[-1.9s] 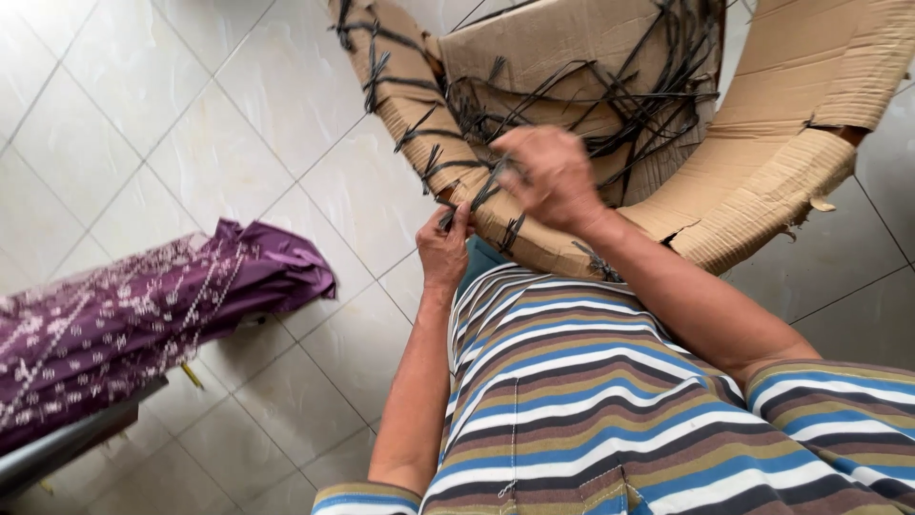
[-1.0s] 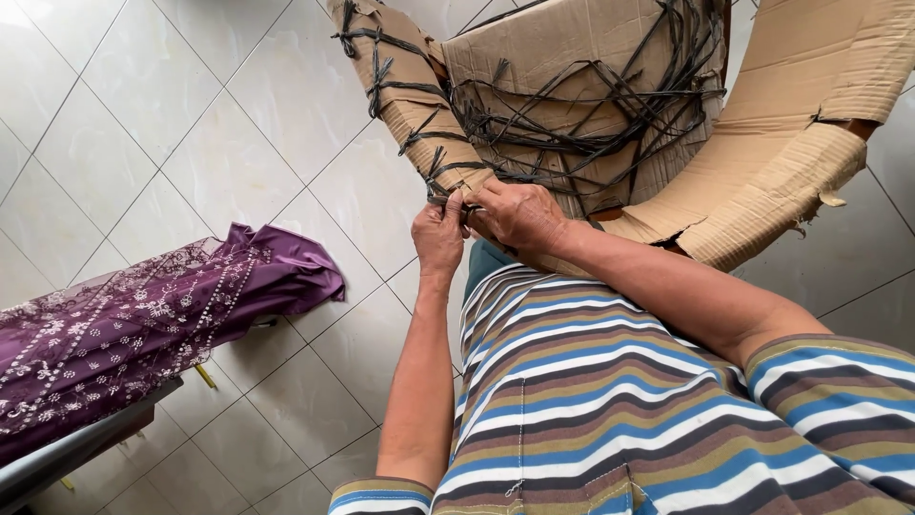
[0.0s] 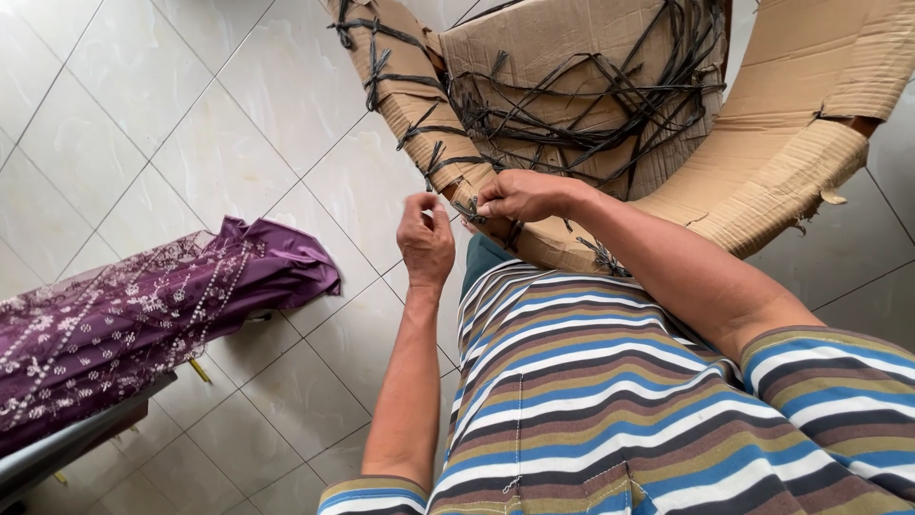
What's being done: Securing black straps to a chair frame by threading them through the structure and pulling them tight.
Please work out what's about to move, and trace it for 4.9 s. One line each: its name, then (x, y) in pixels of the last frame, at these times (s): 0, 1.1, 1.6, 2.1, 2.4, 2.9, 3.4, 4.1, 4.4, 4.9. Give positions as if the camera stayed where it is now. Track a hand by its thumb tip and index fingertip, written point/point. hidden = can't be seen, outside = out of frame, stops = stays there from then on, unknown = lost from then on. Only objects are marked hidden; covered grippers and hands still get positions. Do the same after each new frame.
black strap: (469, 212) (481, 207) (485, 209) (488, 203) (494, 197) (499, 190) (507, 185) (468, 181) (438, 185) (456, 166)
left hand: (436, 203)/(434, 197) (469, 237)/(462, 244) (482, 254)/(481, 259) (453, 221)/(459, 233) (449, 214)/(457, 225) (471, 228)/(467, 230) (469, 198)/(482, 208) (487, 197)/(486, 198) (465, 189)/(468, 193) (475, 210)/(454, 197)
right hand: (480, 212)/(483, 221) (491, 183)/(496, 186) (500, 182)/(501, 187) (519, 186)/(526, 193) (529, 161)/(544, 175) (531, 130)/(541, 156) (555, 122)/(565, 149) (476, 189)/(474, 194) (480, 197)/(475, 199) (475, 193)/(472, 186)

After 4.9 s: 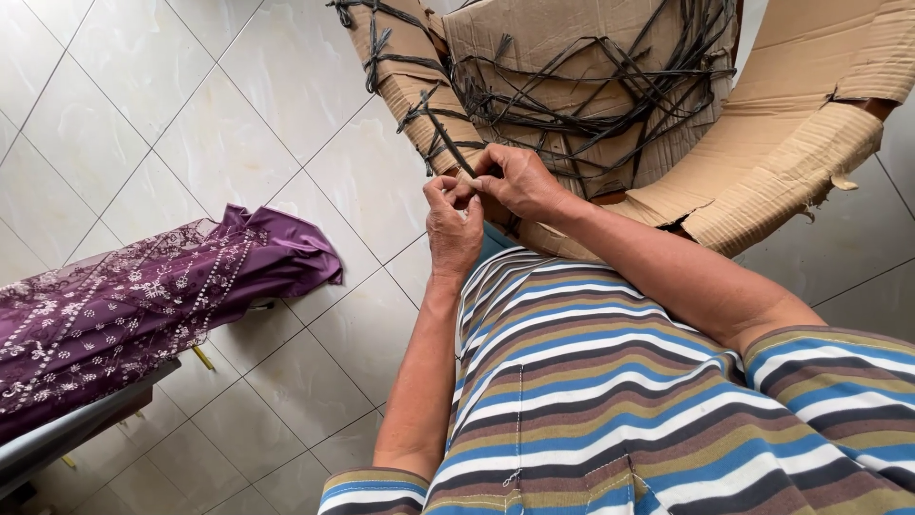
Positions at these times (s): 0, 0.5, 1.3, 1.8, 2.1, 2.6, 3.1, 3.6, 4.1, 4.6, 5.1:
black strap: (457, 154) (456, 171) (467, 175) (469, 194) (472, 196) (473, 197) (483, 191) stops
black strap: hidden hidden hidden hidden hidden hidden hidden hidden (641, 81) (615, 38) (657, 42)
left hand: (475, 198)/(455, 184) (473, 197)/(455, 187) (466, 193)/(464, 193) (471, 197)/(465, 195) (464, 204)/(461, 210) (458, 223)/(454, 228) (497, 129)/(488, 122) (488, 134)/(491, 129) (483, 129)/(486, 122) (482, 134)/(486, 125) (493, 125)/(496, 119)
right hand: (475, 181)/(472, 174) (475, 178)/(471, 178) (475, 194)/(479, 200) (470, 194)/(472, 196) (474, 182)/(483, 181) (485, 169)/(493, 171) (600, 173)/(601, 176) (621, 145)/(616, 145) (645, 89)/(657, 78) (627, 59)/(630, 67) (685, 45)/(676, 48)

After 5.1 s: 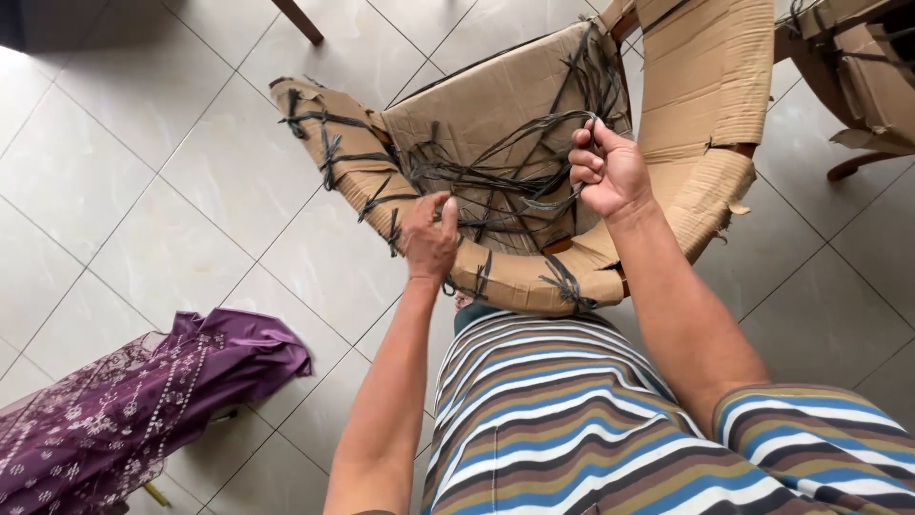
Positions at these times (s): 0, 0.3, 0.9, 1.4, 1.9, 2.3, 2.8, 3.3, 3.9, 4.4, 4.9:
black strap: (572, 120) (555, 217) (513, 253) (482, 319) (589, 155) (601, 189) (587, 213) (519, 235) (487, 333) (519, 319) (526, 339)
left hand: (448, 202)/(450, 197) (539, 251)/(533, 265) (482, 300)/(484, 309) (436, 325)/(443, 340) (427, 346)/(437, 349) (474, 314)/(481, 317) (488, 317)/(499, 328) (493, 303)/(502, 328) (483, 357)/(487, 369) (495, 341)/(503, 342) (532, 321)/(529, 310)
right hand: (594, 121)/(588, 124) (574, 136)/(568, 142) (545, 213)/(550, 177) (529, 311)/(526, 326) (602, 151)/(607, 164) (531, 205)/(537, 217) (514, 238)/(515, 246) (531, 228)/(540, 232) (548, 250)/(550, 262) (538, 317)/(544, 320) (538, 341)/(543, 338)

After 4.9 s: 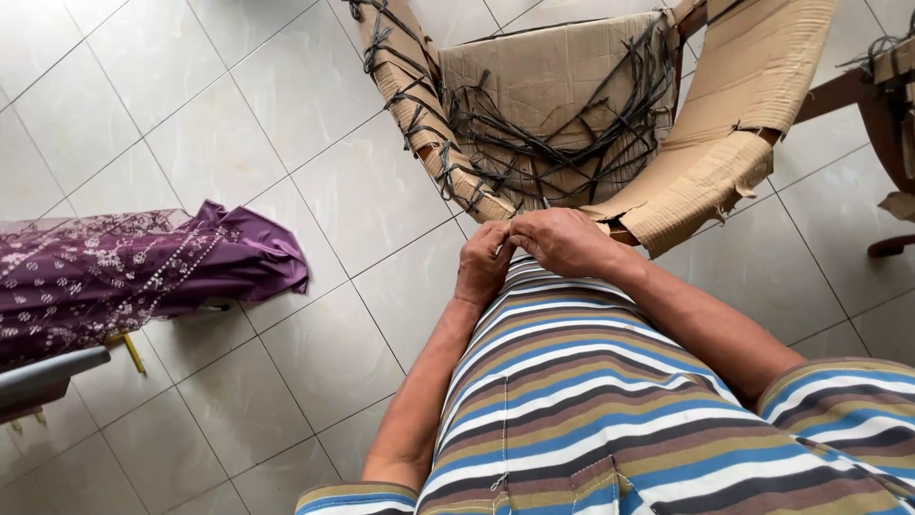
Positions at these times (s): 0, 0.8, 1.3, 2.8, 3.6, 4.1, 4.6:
black strap: (505, 243) (501, 221) (509, 195) (501, 227) (509, 227) (510, 220) (520, 203)
left hand: (516, 233)/(517, 223) (505, 214)/(511, 210) (502, 212)/(503, 206) (481, 212)/(468, 209) (503, 233)/(501, 240) (498, 251)/(494, 258) (501, 209)/(510, 211)
right hand: (514, 239)/(520, 242) (512, 197)/(518, 206) (520, 166)/(525, 180) (510, 228)/(512, 231) (507, 220)/(506, 222) (519, 191)/(522, 191) (535, 181)/(546, 191)

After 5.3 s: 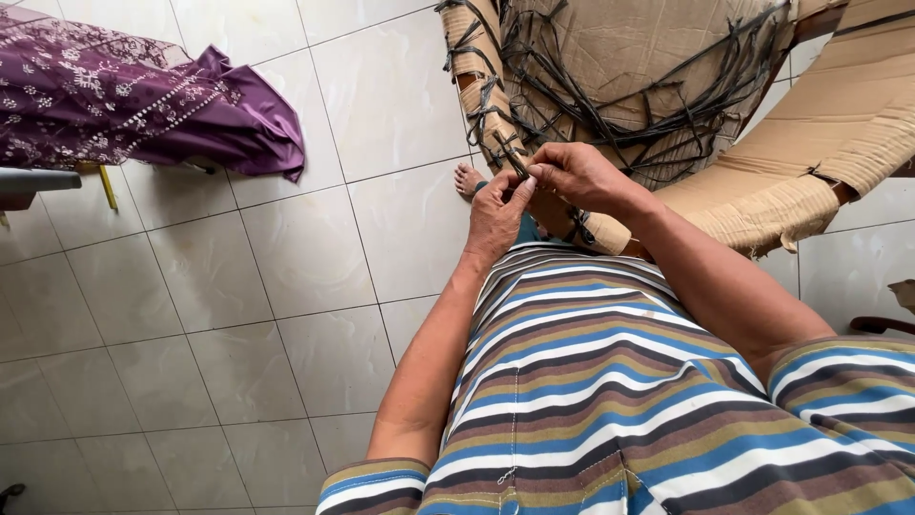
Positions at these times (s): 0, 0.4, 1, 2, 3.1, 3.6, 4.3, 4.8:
black strap: (513, 160) (502, 163) (504, 161) (515, 167) (526, 184) (529, 180) (508, 148) (508, 148)
left hand: (534, 176)/(535, 182) (517, 165)/(521, 175) (515, 160)/(519, 170) (520, 192)/(506, 173) (522, 192)/(518, 202) (512, 212)/(507, 222) (609, 223)/(592, 213) (598, 170)/(597, 169)
right hand: (531, 167)/(528, 172) (535, 172)/(534, 167) (527, 174)/(521, 170) (526, 187)/(534, 181) (528, 175)/(527, 178) (567, 165)/(563, 156) (614, 261)/(620, 236) (628, 248)/(625, 237)

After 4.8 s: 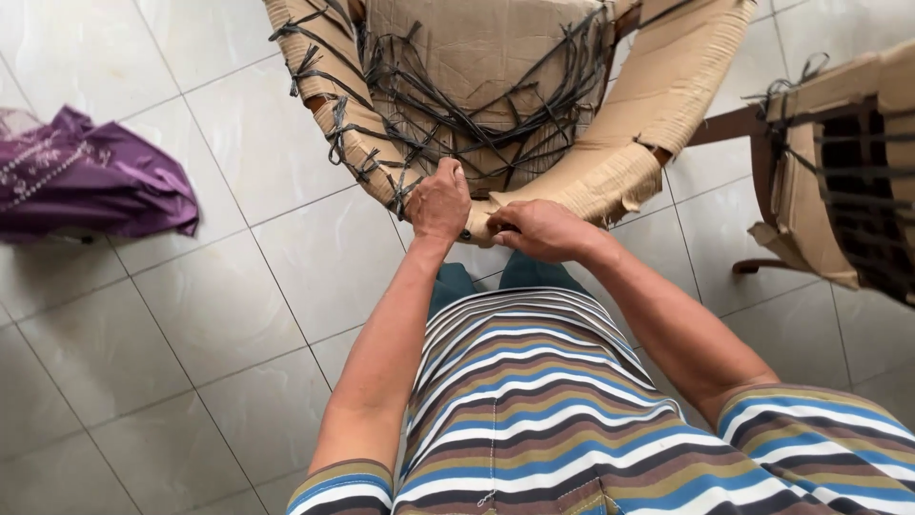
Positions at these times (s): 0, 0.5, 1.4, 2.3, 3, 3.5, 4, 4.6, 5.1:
black strap: hidden hidden (476, 105) (547, 92) (537, 108) (549, 92) (527, 172) (508, 168) (521, 131)
left hand: (458, 172)/(459, 171) (454, 170)/(457, 164) (453, 177)/(449, 158) (464, 134)/(472, 151) (471, 161)/(475, 186) (448, 195)/(458, 214) (505, 182)/(514, 200) (410, 234)/(423, 241) (417, 276)/(436, 284)
right hand: (491, 238)/(490, 229) (516, 153)/(514, 157) (498, 118)/(483, 115) (638, 43)/(635, 59) (601, 58)/(596, 78) outside/(641, 12) (525, 170)/(497, 143) (593, 113)/(595, 122) (615, 4)/(611, 6)

